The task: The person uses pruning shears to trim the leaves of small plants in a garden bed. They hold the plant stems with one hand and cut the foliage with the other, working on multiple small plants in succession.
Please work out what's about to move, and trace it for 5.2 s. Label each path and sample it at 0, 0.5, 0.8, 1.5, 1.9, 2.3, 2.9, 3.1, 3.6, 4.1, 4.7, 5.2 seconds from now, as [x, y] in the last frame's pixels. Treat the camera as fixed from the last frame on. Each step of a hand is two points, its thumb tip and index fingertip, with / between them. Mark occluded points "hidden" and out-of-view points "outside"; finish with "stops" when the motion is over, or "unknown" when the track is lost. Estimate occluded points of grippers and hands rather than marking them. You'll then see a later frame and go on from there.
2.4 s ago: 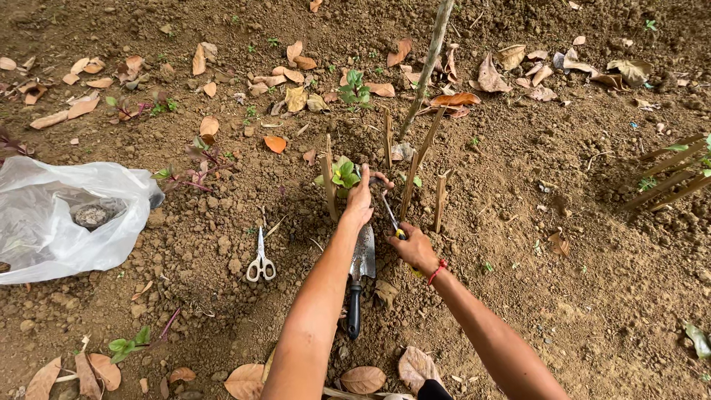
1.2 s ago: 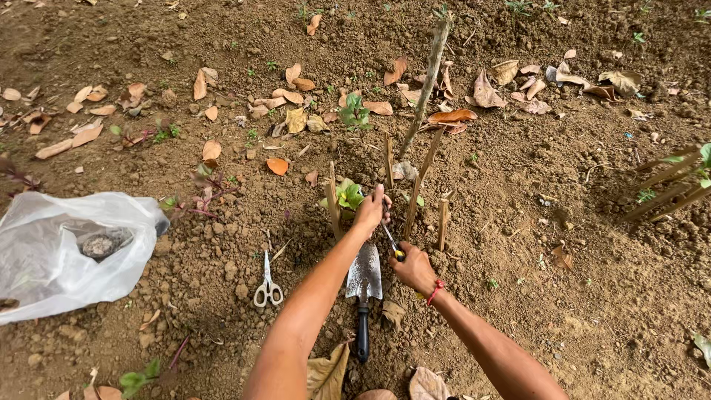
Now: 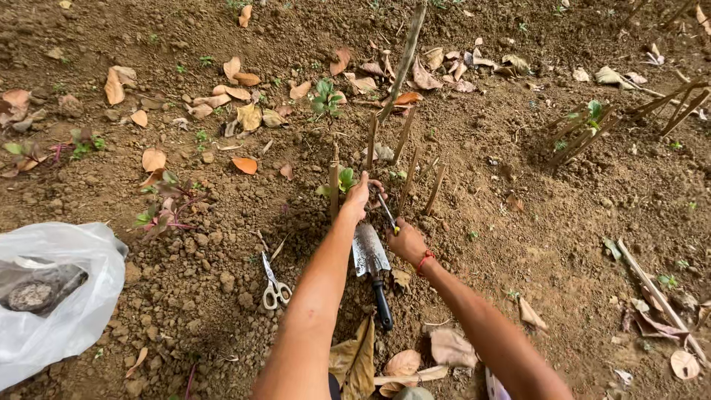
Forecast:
yellow-handled pruning shears: [394, 228] [390, 239] [396, 242] [391, 242] [390, 247] [388, 244] [388, 245] [391, 245] [393, 245] [395, 237] stops
left hand: [364, 173]/[380, 187] [380, 176]/[391, 194] [381, 175]/[393, 190] [387, 178]/[399, 194] [378, 177]/[390, 191] [376, 172]/[390, 184] [373, 174]/[388, 187] [371, 175]/[386, 186] [379, 166]/[389, 181] [381, 165]/[393, 179] [386, 172]/[394, 183] [380, 175]/[391, 185]
right hand: [390, 233]/[395, 227] [383, 244]/[390, 242] [385, 245]/[392, 246] [381, 243]/[388, 245] [375, 247]/[380, 257] [375, 246]/[385, 250] [379, 247]/[382, 250] [377, 248]/[380, 251] [379, 246]/[383, 252] [385, 237]/[392, 236] [387, 233]/[397, 232] [386, 239]/[391, 245]

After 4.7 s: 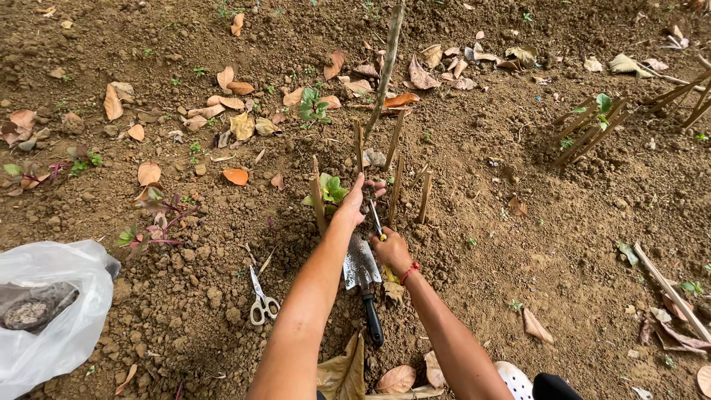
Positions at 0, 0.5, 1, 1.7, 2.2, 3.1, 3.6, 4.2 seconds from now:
right hand: [371, 236]/[380, 233] [371, 242]/[376, 247] [373, 237]/[380, 242] [370, 242]/[378, 244] [369, 247]/[374, 255] [370, 248]/[384, 239] [380, 246]/[387, 241] [376, 243]/[383, 236]

